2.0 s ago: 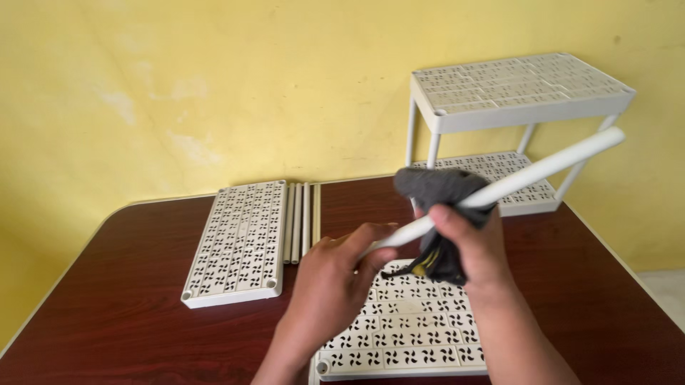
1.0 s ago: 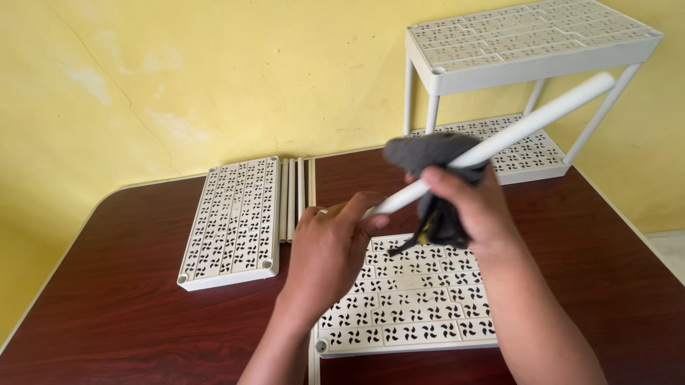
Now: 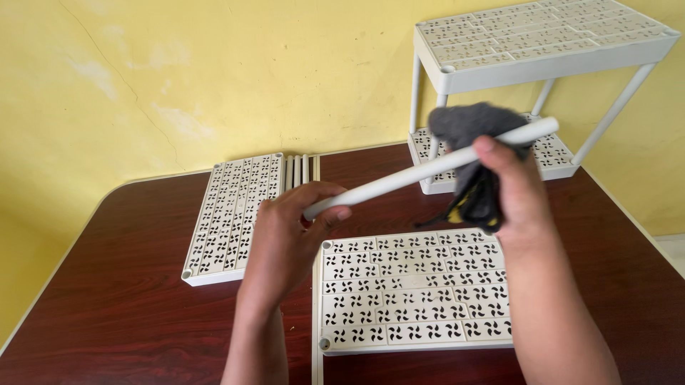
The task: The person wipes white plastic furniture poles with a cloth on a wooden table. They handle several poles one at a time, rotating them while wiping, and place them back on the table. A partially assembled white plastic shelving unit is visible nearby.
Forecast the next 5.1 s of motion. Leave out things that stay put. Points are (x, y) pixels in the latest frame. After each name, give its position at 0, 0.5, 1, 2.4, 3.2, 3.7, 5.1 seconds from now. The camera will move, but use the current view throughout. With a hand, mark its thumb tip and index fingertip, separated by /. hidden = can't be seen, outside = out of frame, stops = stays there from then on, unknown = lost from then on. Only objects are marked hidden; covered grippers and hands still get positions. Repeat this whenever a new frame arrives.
white plastic pole: (430, 169) (477, 153) (441, 167) (479, 149) (486, 141) (463, 154) (454, 166)
gray and yellow cloth: (478, 160) (435, 187) (517, 147) (457, 169) (432, 185) (497, 157) (565, 146)
left hand: (350, 212)/(344, 198) (376, 206)/(370, 215) (358, 209)/(347, 197) (388, 219)/(368, 203) (392, 210)/(380, 207) (384, 211)/(365, 204) (360, 209)/(345, 195)
right hand: (479, 144)/(465, 119) (429, 181)/(414, 160) (524, 130)/(511, 99) (456, 159)/(440, 137) (433, 168)/(411, 157) (567, 116)/(501, 90) (584, 118)/(571, 103)

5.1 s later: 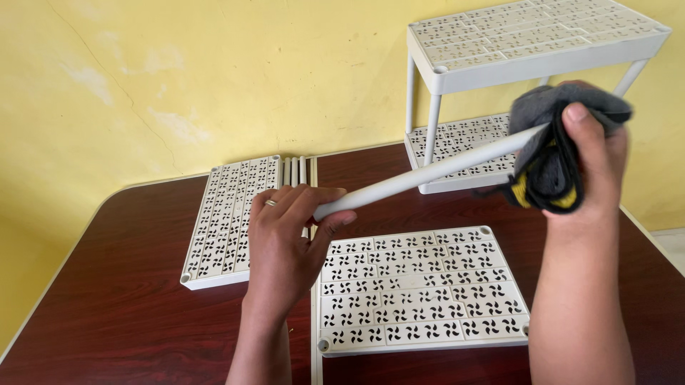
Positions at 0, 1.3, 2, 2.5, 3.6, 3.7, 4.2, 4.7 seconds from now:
white plastic pole: (444, 167) (408, 198) (471, 182) (461, 177) (410, 184) (407, 190) (407, 183) (426, 181)
gray and yellow cloth: (554, 144) (435, 190) (490, 177) (531, 161) (446, 167) (435, 174) (440, 169) (463, 160)
left hand: (353, 212)/(338, 199) (352, 216)/(342, 207) (411, 251)/(399, 204) (370, 229)/(368, 207) (336, 226)/(330, 206) (355, 221)/(345, 205) (338, 225)/(330, 205) (359, 220)/(351, 200)
right hand: (571, 116)/(558, 101) (412, 199)/(413, 169) (518, 127)/(508, 111) (572, 119)/(563, 111) (437, 180)/(433, 140) (421, 178)/(416, 146) (424, 173)/(418, 142) (444, 155)/(439, 133)

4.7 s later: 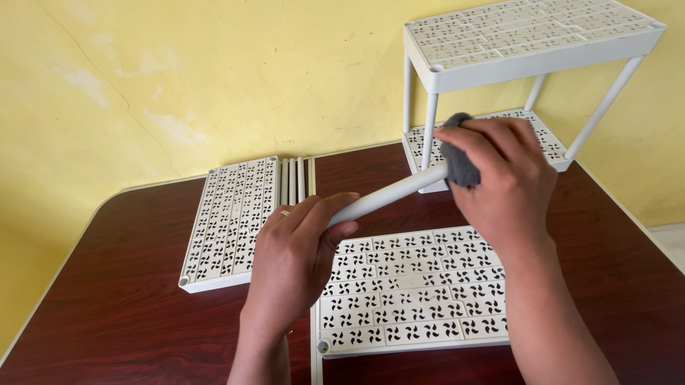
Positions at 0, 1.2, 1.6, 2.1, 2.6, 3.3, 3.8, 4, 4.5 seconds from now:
white plastic pole: (423, 180) (428, 182) (430, 183) (447, 170) (438, 171) (440, 169) (427, 166) (439, 168) (453, 157)
gray and yellow cloth: (460, 158) (451, 167) (454, 155) (498, 130) (479, 144) (499, 136) (509, 132) (464, 151) (489, 139)
left hand: (354, 221)/(346, 201) (381, 230)/(376, 196) (384, 229)/(377, 196) (366, 233)/(366, 198) (356, 228)/(357, 195) (352, 225)/(341, 203) (329, 212)/(318, 200) (368, 225)/(351, 207) (348, 215)/(344, 197)
right hand: (441, 153)/(435, 131) (422, 156)/(431, 137) (422, 146)/(429, 135) (471, 122)/(485, 102) (450, 136)/(466, 119) (474, 126)/(487, 112) (485, 122)/(496, 105) (440, 138)/(449, 125) (464, 129)/(476, 116)

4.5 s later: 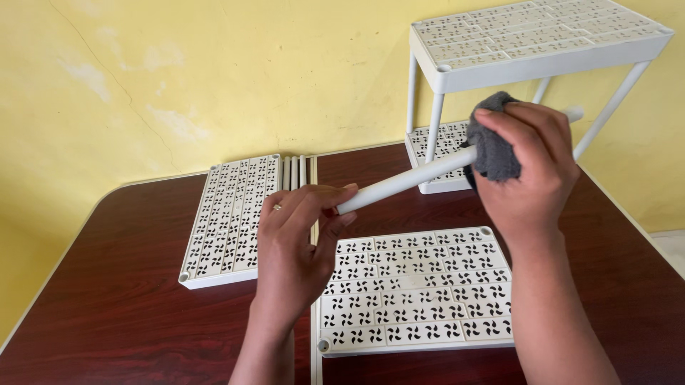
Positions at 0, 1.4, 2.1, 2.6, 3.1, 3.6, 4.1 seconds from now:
white plastic pole: (458, 159) (453, 156) (443, 164) (348, 221) (347, 242) (342, 252) (354, 230)
gray and yellow cloth: (493, 142) (494, 137) (465, 153) (373, 251) (339, 305) (337, 313) (362, 279)
left hand: (354, 214)/(350, 197) (350, 208)/(338, 195) (359, 213)/(344, 200) (343, 211)/(325, 176) (336, 244)/(328, 224) (329, 255)/(315, 242) (348, 231)/(334, 215)
right hand: (469, 132)/(481, 119) (475, 131)/(479, 117) (440, 143)/(449, 124) (345, 248)/(346, 227) (322, 286)/(331, 268) (316, 301)/(327, 286) (332, 269)/(336, 251)

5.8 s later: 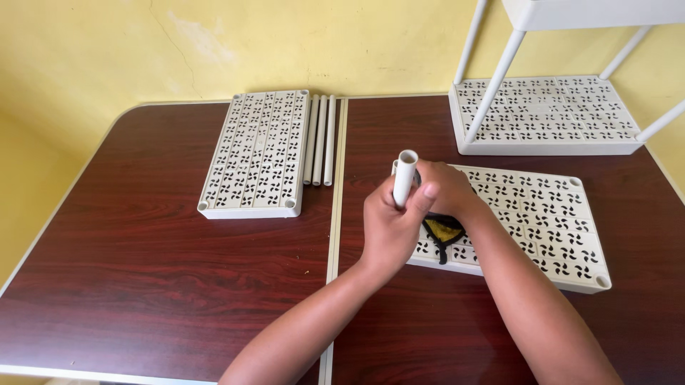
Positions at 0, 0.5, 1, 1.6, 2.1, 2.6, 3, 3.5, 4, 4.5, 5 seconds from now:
white plastic pole: (402, 190) (399, 183) (397, 202) (511, 180) stops
gray and yellow cloth: (442, 228) (441, 224) (437, 224) (439, 228) (442, 228) (411, 268) (455, 269) (533, 267) (471, 252) (547, 198) (481, 125)
white plastic pole: (330, 140) (330, 140) (330, 140) (330, 140) (349, 132) (386, 111) (412, 155) (419, 188) (419, 258) (410, 150) hidden
white perforated shelf panel: (498, 225) (498, 225) (498, 225) (498, 225) (498, 225) (466, 252) (462, 263) (460, 258) (400, 236) (418, 128) (418, 128)
left hand: (434, 181)/(416, 204) (425, 186)/(399, 213) (417, 208)/(406, 236) (370, 170)/(389, 196) (339, 171)/(332, 158) (389, 182)/(372, 176) (384, 210)/(367, 204) (380, 233)/(364, 227) (361, 273)/(354, 266) (395, 211)/(347, 181) (456, 164)/(455, 140)
right hand: (400, 197)/(407, 179) (403, 190)/(407, 175) (402, 196)/(407, 178) (402, 199)/(410, 180) (399, 197)/(408, 176) (376, 252)/(368, 234) (435, 256)/(433, 243) (524, 271)/(526, 255) (453, 211)/(441, 189) (560, 159)/(576, 137) (467, 172)/(504, 63)

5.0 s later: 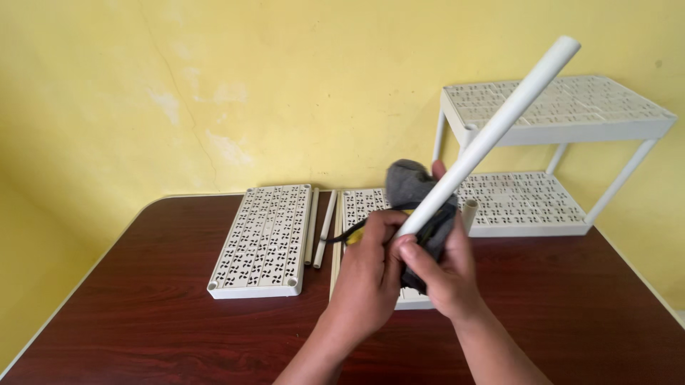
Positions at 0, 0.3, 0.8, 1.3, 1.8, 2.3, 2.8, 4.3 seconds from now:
gray and yellow cloth: (420, 209) (412, 248) (418, 236) (438, 230) (559, 204) (547, 218) (529, 223) (503, 235)
white plastic pole: (485, 140) (465, 162) (507, 157) (524, 190) (495, 211) (484, 211) (519, 210) (543, 200)
left hand: (406, 235)/(405, 219) (384, 229)/(378, 213) (413, 246)/(410, 231) (406, 261)/(418, 231) (392, 250)/(386, 233) (381, 235)/(368, 226) (406, 246)/(395, 234) (424, 264)/(419, 238)
right hand: (411, 240)/(431, 170) (413, 240)/(408, 178) (408, 240)/(416, 182) (447, 213)/(443, 187) (592, 177)/(568, 163) (582, 214)/(541, 183) (550, 216)/(516, 193) (507, 223)/(485, 194)

